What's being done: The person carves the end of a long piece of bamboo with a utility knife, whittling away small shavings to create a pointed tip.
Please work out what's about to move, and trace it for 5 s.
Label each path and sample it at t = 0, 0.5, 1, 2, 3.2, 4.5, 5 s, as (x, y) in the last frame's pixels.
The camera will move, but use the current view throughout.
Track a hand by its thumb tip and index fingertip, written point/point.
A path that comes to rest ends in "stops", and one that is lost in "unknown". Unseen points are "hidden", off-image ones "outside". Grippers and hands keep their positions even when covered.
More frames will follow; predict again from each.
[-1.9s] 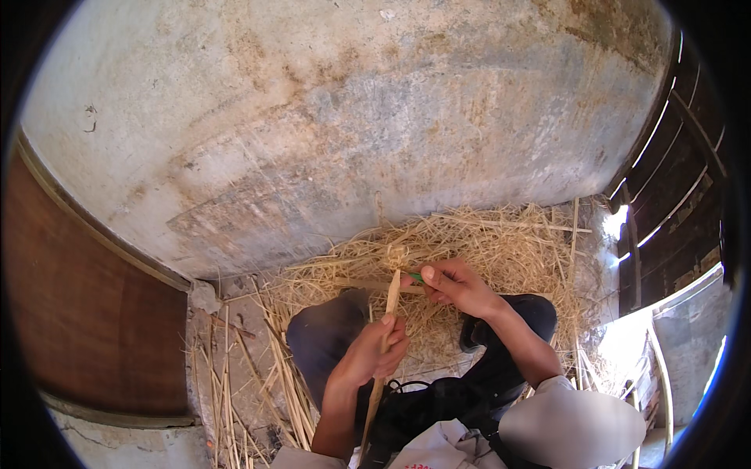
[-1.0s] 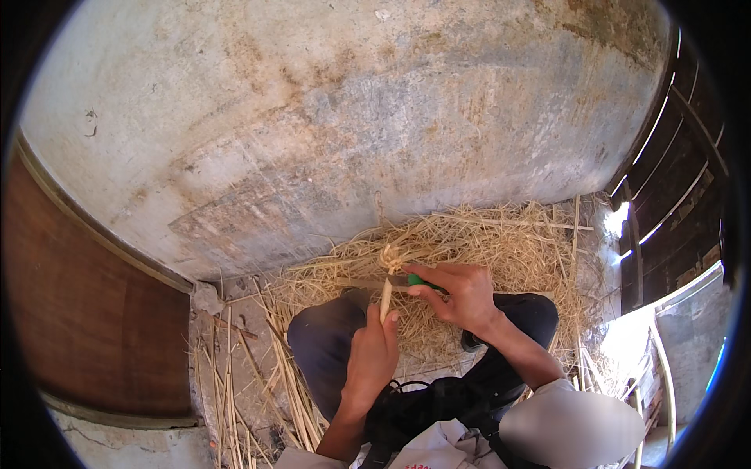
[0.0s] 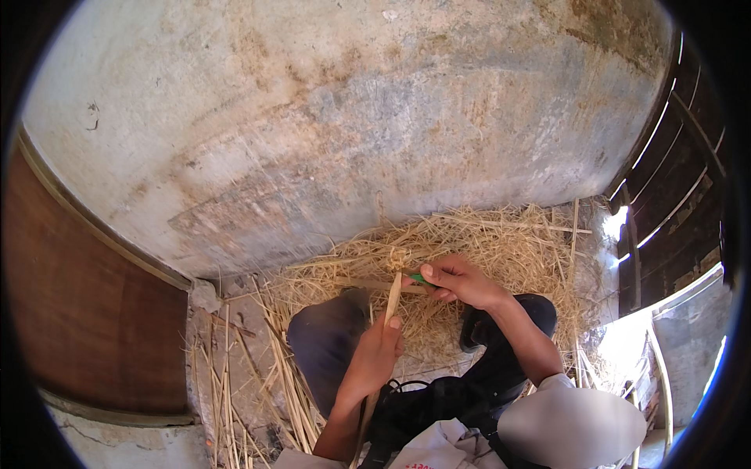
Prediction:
left hand: (396, 316)/(399, 334) (390, 309)/(397, 341) (393, 313)/(398, 347) (391, 313)/(396, 335) (395, 318)/(381, 325) (397, 313)/(398, 342) (397, 310)/(396, 345)
right hand: (422, 269)/(407, 282) (420, 297)/(421, 275) (416, 299)/(421, 274) (425, 286)/(431, 273) (412, 284)/(424, 279) (417, 289)/(429, 270) (437, 264)/(420, 294)

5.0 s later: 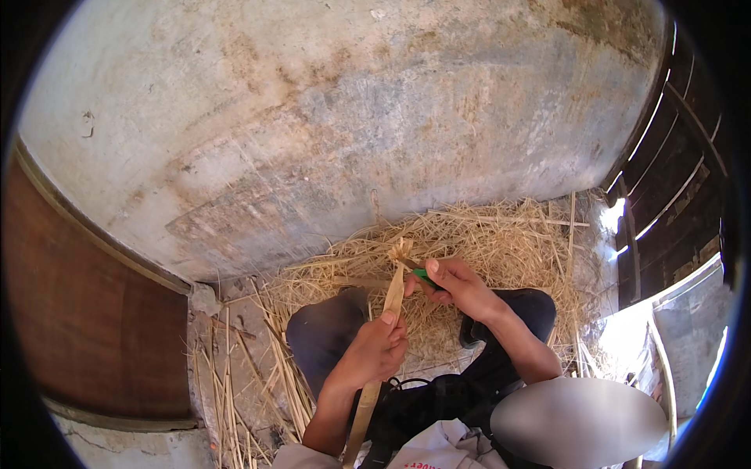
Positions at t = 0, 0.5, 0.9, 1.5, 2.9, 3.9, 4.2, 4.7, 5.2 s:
long bamboo strip with carved tip: (391, 311) (395, 322) (404, 324) (398, 324) (393, 326) (398, 332) (393, 332) (390, 329) (390, 326)
green-handled utility knife: (421, 274) (429, 278) (430, 287) (423, 278) (414, 271) (418, 285) (420, 278) (422, 292) (417, 282)
left hand: (391, 308)/(392, 342) (385, 310)/(391, 351) (393, 322)/(397, 364) (401, 324)/(401, 360) (405, 330)/(401, 334) (384, 320)/(399, 357) (409, 332)/(413, 338) (403, 327)/(408, 338) (398, 328)/(401, 352)
right hand: (429, 261)/(414, 291) (423, 286)/(427, 276) (425, 292)/(426, 287) (425, 284)/(430, 279) (414, 278)/(436, 286) (416, 290)/(416, 292) (407, 286)/(421, 280) (416, 307)/(419, 279) (413, 299)/(418, 274)

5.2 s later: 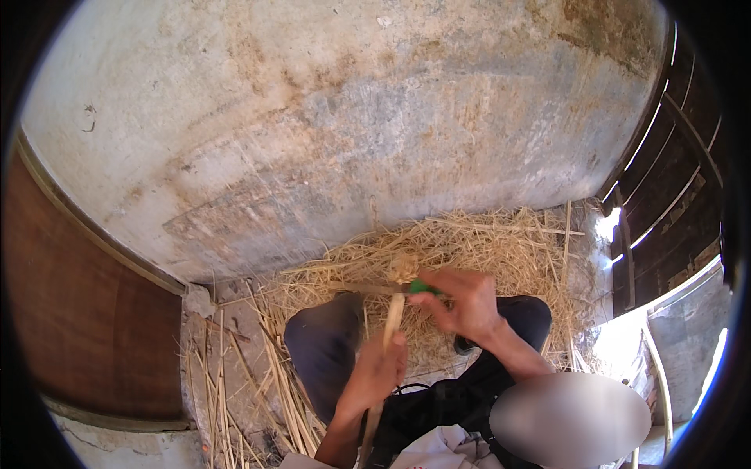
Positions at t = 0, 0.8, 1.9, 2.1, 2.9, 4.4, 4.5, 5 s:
green-handled utility knife: (418, 286) (420, 291) (414, 280) (414, 281) (412, 267) (436, 293) (434, 292) (435, 284)
left hand: (397, 331)/(400, 356) (388, 326)/(393, 351) (398, 330)/(384, 334) (398, 332)/(383, 336) (407, 313)/(401, 318) (401, 324)/(424, 341) (403, 329)/(416, 341) (410, 334)/(407, 337)
right hand: (413, 304)/(418, 278) (413, 301)/(413, 282) (401, 290)/(415, 269) (402, 292)/(416, 270) (417, 267)/(412, 282) (434, 305)/(430, 277) (432, 304)/(430, 278) (430, 295)/(432, 266)

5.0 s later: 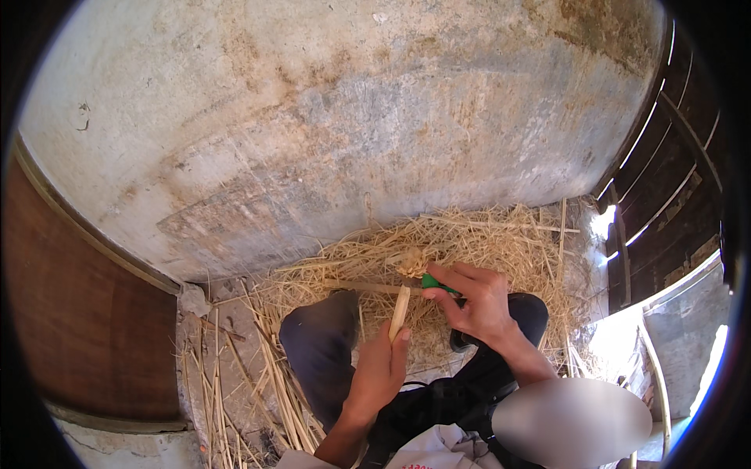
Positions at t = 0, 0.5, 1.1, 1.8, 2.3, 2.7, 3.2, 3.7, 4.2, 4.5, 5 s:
green-handled utility knife: (431, 281) (420, 276) (426, 282) (427, 283) (415, 287) (411, 282) (415, 288) (422, 284) (424, 285) (419, 284) (412, 279)
left hand: (406, 332)/(403, 334) (390, 319)/(401, 344) (391, 329)/(396, 363) (397, 337)/(400, 368) (399, 344)/(394, 349) (398, 343)/(396, 350) (391, 332)/(392, 367) (412, 344)/(415, 351) (403, 339)/(398, 338) stops
right hand: (426, 292)/(428, 263) (426, 269)/(410, 278) (426, 289)/(435, 285) (419, 292)/(422, 279) (409, 299)/(429, 286) (407, 290)/(416, 280) (413, 291)/(417, 302) (412, 292)/(425, 291) (415, 295)/(425, 282) (408, 293)/(418, 283) (408, 287)/(426, 284)

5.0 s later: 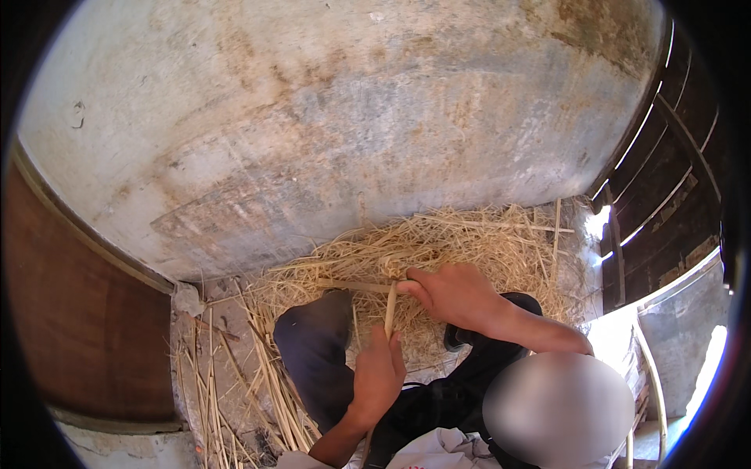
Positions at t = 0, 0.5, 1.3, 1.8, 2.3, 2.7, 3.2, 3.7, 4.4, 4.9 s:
green-handled utility knife: (406, 279) (407, 288) (403, 289) (439, 294) (419, 301) (416, 289) (426, 293) (424, 295) (421, 292) (416, 287)
left hand: (399, 337)/(388, 341) (401, 338)/(400, 347) (366, 327)/(376, 355) (388, 334)/(398, 358) (396, 345)/(394, 350) (396, 343)/(393, 346) (385, 336)/(403, 337) (391, 341)/(391, 332) (388, 337)/(388, 325) (390, 334)/(379, 327)
right hand: (402, 288)/(420, 284) (407, 287)/(407, 301) (402, 280)/(404, 308) (431, 302)/(422, 280) (419, 315)/(416, 287) (418, 302)/(415, 276) (423, 302)/(413, 280) (420, 308)/(418, 275) (420, 300)/(409, 284) (412, 301)/(418, 278)

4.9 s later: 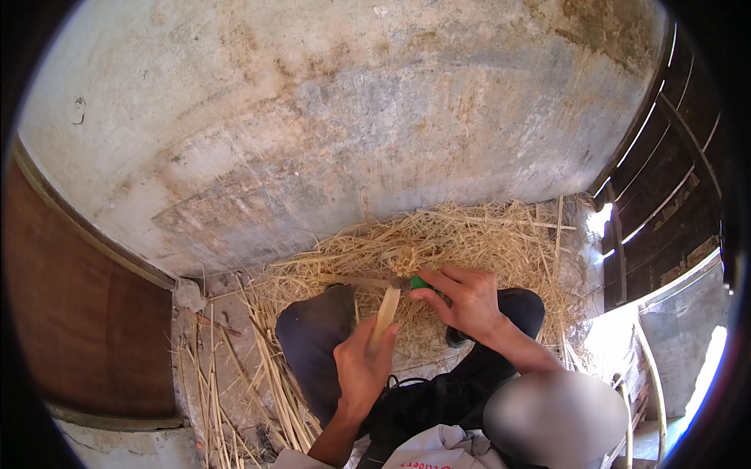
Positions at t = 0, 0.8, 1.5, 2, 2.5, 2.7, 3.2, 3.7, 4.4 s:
long bamboo strip with carved tip: (383, 324) (375, 319) (373, 297) (207, 205) (183, 196) (309, 189) (433, 213) (437, 206) (455, 222)
green-handled utility knife: (419, 283) (449, 279) (398, 324) (416, 340) stops
left hand: (394, 329)/(382, 322) (384, 327)/(375, 319) (387, 298)/(379, 291) (116, 48)/(140, 40) unknown
right hand: (417, 296)/(423, 273) (441, 285)/(438, 276) (403, 326)/(393, 303) (320, 305)/(307, 272) (388, 247)/(380, 235) (495, 283)/(482, 287) (506, 302)/(502, 312) (511, 293)/(506, 302) (516, 313)/(512, 323)

